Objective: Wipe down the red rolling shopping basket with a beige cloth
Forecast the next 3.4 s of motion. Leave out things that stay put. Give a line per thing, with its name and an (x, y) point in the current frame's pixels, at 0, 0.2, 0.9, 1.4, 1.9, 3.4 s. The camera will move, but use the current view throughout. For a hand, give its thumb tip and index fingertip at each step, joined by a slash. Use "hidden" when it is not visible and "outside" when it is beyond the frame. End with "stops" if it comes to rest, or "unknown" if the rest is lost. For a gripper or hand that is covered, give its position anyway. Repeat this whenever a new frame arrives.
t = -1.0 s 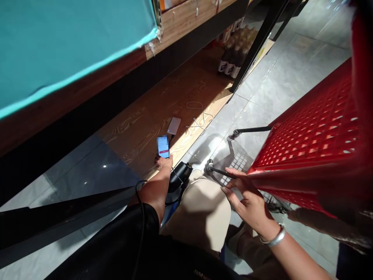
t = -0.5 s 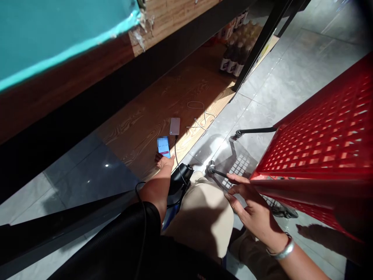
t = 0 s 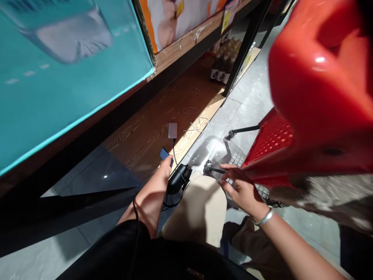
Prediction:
smartphone with lit screen: (169, 156) (173, 159) outside outside outside outside
right hand: (222, 179)/(221, 181) (226, 189)/(223, 192) unknown

